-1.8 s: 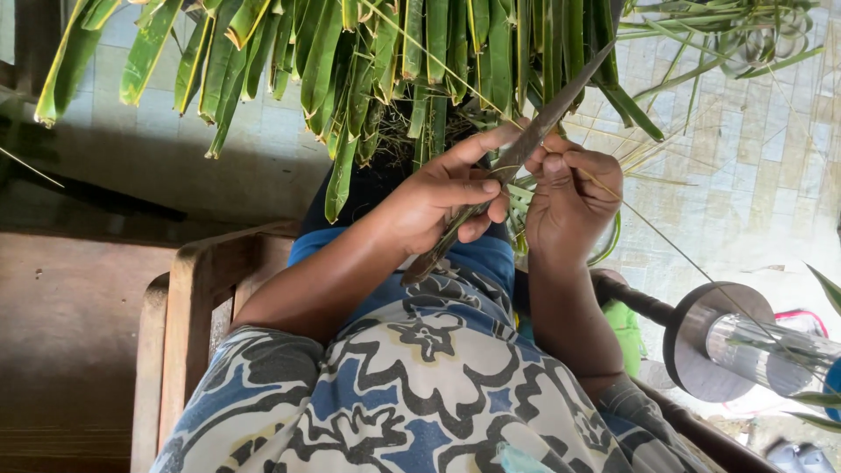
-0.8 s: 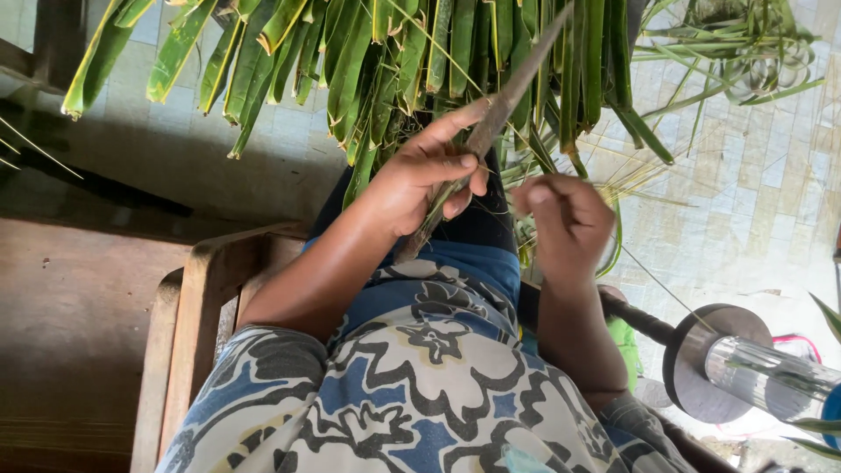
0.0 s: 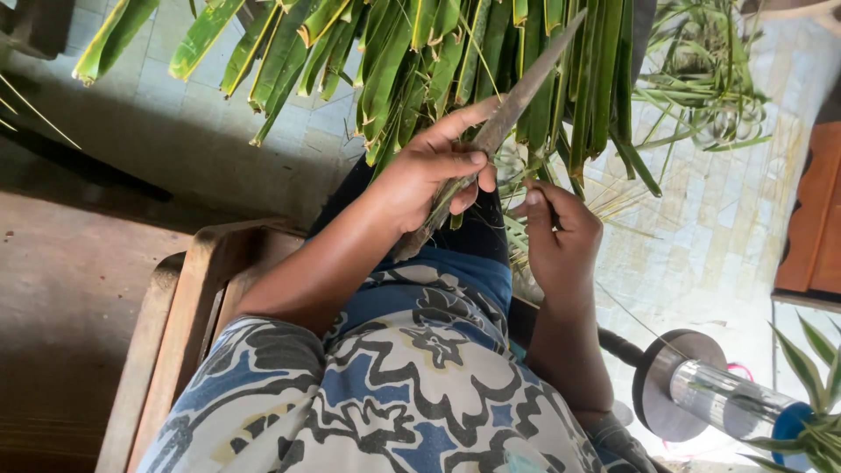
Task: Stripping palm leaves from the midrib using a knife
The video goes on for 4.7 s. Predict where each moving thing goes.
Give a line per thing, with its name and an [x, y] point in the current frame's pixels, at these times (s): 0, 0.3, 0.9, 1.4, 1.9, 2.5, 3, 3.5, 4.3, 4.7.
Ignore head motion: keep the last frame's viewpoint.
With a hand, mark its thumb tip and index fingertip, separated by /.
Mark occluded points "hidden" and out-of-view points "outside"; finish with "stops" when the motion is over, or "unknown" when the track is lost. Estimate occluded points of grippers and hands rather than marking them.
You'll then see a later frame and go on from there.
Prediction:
long pointed knife: [491, 135] [488, 135] [521, 191] [504, 161] [477, 131] [443, 119] [468, 134] [509, 118] [440, 128] [552, 158]
thin yellow palm midrib: [526, 168] [526, 167] [540, 173] [543, 176] [544, 179] [547, 168] [572, 147] [539, 167] [470, 180] hidden
left hand: [480, 161]/[496, 102] [477, 160]/[494, 102] [509, 211]/[537, 163] [490, 181]/[516, 137] [468, 151]/[486, 99] [449, 124]/[454, 69] [470, 143]/[473, 117] [496, 161]/[511, 118] [427, 100]/[449, 107] [567, 123]/[557, 143]
right hand: [536, 189]/[526, 182] [541, 183]/[536, 179] [552, 185]/[553, 186] [553, 187]/[553, 187] [559, 194]/[561, 189] [578, 195]/[576, 193] [588, 185]/[587, 178] [581, 208]/[576, 203] [614, 299]/[614, 293] [575, 305]/[575, 300]

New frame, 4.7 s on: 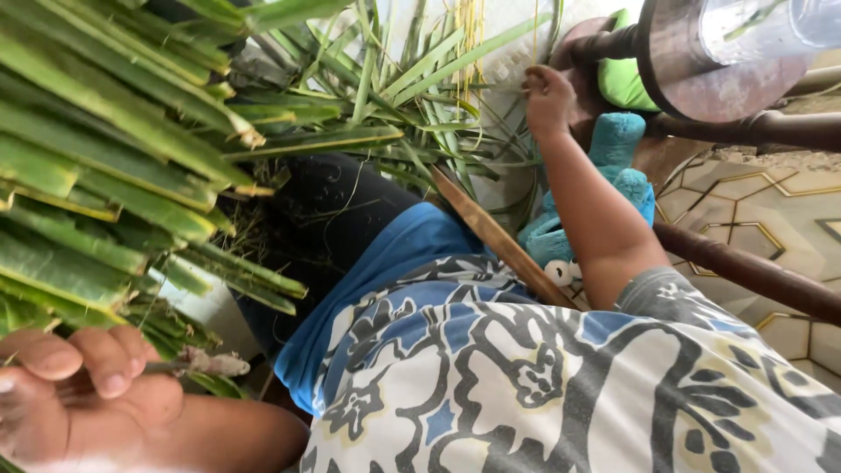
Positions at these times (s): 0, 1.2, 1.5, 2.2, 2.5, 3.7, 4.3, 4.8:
long pointed knife: [85, 373] [63, 293] [86, 217] [255, 231] [196, 271] [196, 246] [236, 217] [228, 212]
long green palm leaflet: hidden hidden hidden [182, 6] [145, 27] outside outside outside
left hand: [4, 384]/[53, 377] [52, 293]/[14, 265] [112, 236]/[81, 185] [266, 257]/[255, 202] [206, 296]/[195, 241] [206, 266]/[174, 221] [237, 243]/[221, 243] [223, 233]/[193, 202]
right hand: [530, 75]/[525, 71] [481, 65]/[485, 71] [460, 55]/[469, 39] [407, 27]/[406, 18] [205, 8]/[245, 11] [194, 224]/[189, 229] [199, 226]/[199, 256] [229, 175]/[271, 203]

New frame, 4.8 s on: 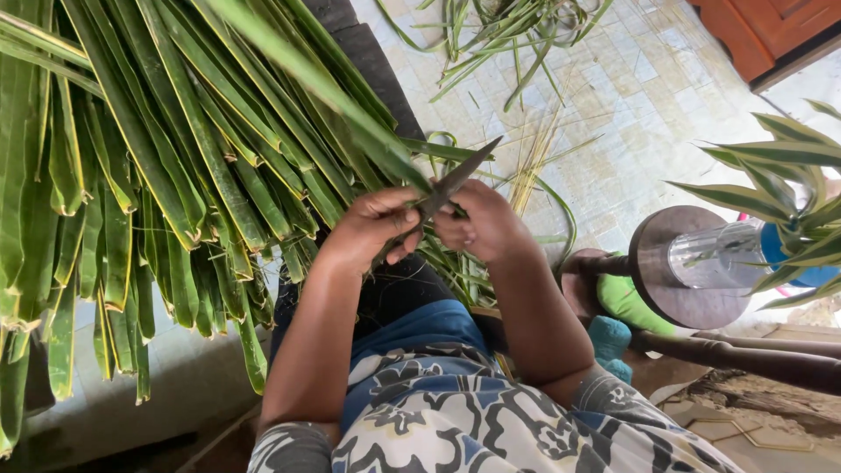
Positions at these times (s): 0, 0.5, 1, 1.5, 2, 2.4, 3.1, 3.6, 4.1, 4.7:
long pointed knife: [431, 204] [439, 189] [434, 179] [420, 176] [413, 180] [429, 227] [423, 203] [383, 180] [387, 184] [337, 172]
long green palm leaflet: [322, 85] [393, 107] [401, 118] [382, 117] [377, 132] [359, 139] [369, 140] [350, 138] [347, 143] [315, 162]
left hand: [413, 217]/[426, 189] [418, 207]/[433, 173] [422, 197]/[432, 168] [414, 188]/[422, 162] [406, 196]/[413, 160] [409, 246]/[430, 204] [409, 221]/[423, 197] [378, 195]/[384, 162] [380, 207]/[388, 175] [334, 190]/[329, 154]
right hand: [440, 189]/[449, 210] [445, 183]/[425, 194] [445, 192]/[430, 189] [436, 208]/[433, 192] [434, 209]/[424, 207] [445, 215]/[427, 227] [429, 231]/[421, 223] [418, 245]/[403, 234] [424, 241]/[413, 236] [416, 267]/[418, 263]

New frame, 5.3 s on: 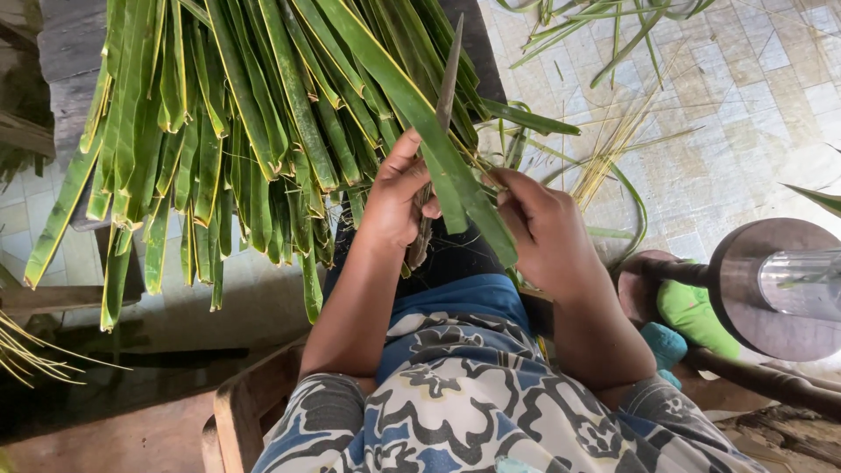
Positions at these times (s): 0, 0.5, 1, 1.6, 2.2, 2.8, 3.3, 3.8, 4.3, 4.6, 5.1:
long pointed knife: [439, 138] [408, 119] [444, 142] [454, 149] [431, 140] [445, 146] [443, 148] stops
long green palm leaflet: [420, 121] [402, 127] [426, 132] [462, 159] [474, 175] [501, 195] [510, 204] [514, 211] [498, 193] [494, 186] [499, 193]
left hand: [433, 161]/[436, 126] [405, 143]/[402, 120] [443, 160]/[440, 133] [447, 164]/[444, 132] [431, 153]/[428, 126] [444, 159]/[443, 133] stops
right hand: [500, 196]/[490, 175] [496, 219]/[486, 190] [502, 173]/[496, 160] [503, 184]/[492, 162] [512, 197]/[500, 180] [508, 182]/[505, 174] [503, 181]/[497, 174] [498, 175]/[497, 170] [502, 176]/[499, 168] [503, 184]/[501, 170] [499, 188]/[502, 175]

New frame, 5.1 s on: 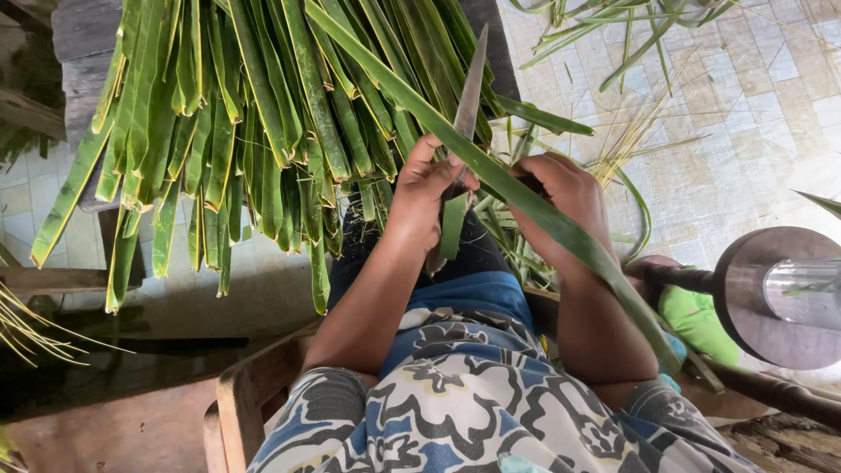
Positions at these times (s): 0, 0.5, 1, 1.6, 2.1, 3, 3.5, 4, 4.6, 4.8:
long pointed knife: [460, 148] [466, 151] [467, 151] [473, 154] [469, 149] [443, 139] [450, 143] [446, 141] [433, 139] [426, 135]
long green palm leaflet: [513, 191] [513, 193] [500, 187] [499, 191] [496, 180] [475, 163] stops
left hand: [459, 156]/[459, 133] [463, 159]/[463, 139] [464, 161]/[464, 139] [470, 169]/[470, 147] [464, 157]/[469, 148] [441, 147]/[446, 128] [448, 153]/[458, 140] [445, 151]/[458, 134] [430, 146]/[441, 128] [428, 141]/[437, 124]
right hand: [513, 185]/[517, 172] [508, 181]/[510, 173] [502, 184]/[509, 177] [497, 182]/[500, 165] [507, 185]/[505, 173] [514, 192]/[516, 184] [513, 193]/[509, 193] [513, 190]/[514, 185] [524, 197]/[522, 209] [527, 195]/[528, 207]

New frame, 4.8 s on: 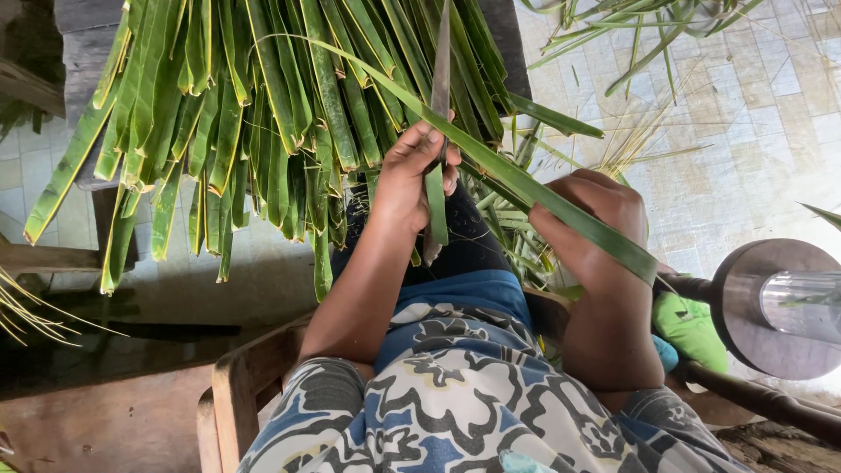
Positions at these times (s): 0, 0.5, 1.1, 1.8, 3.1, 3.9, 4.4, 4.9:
long pointed knife: [438, 129] [473, 141] [489, 163] [501, 174] [447, 135] [450, 135] [464, 138] [447, 136]
long green palm leaflet: [489, 160] [453, 114] [423, 110] [441, 104] [434, 115] [450, 127] [468, 139] [470, 153]
left hand: [439, 134]/[449, 117] [468, 158]/[484, 131] [482, 180]/[489, 146] [495, 190]/[506, 157] [443, 150]/[448, 119] [448, 148]/[451, 121] [458, 155]/[465, 125] [445, 146]/[448, 117]
right hand: [538, 193]/[539, 206] [522, 175]/[517, 176] [515, 171]/[511, 169] [523, 164]/[519, 163] [531, 172]/[526, 172] [551, 181]/[549, 182] [532, 185]/[536, 187] [555, 191]/[554, 186]

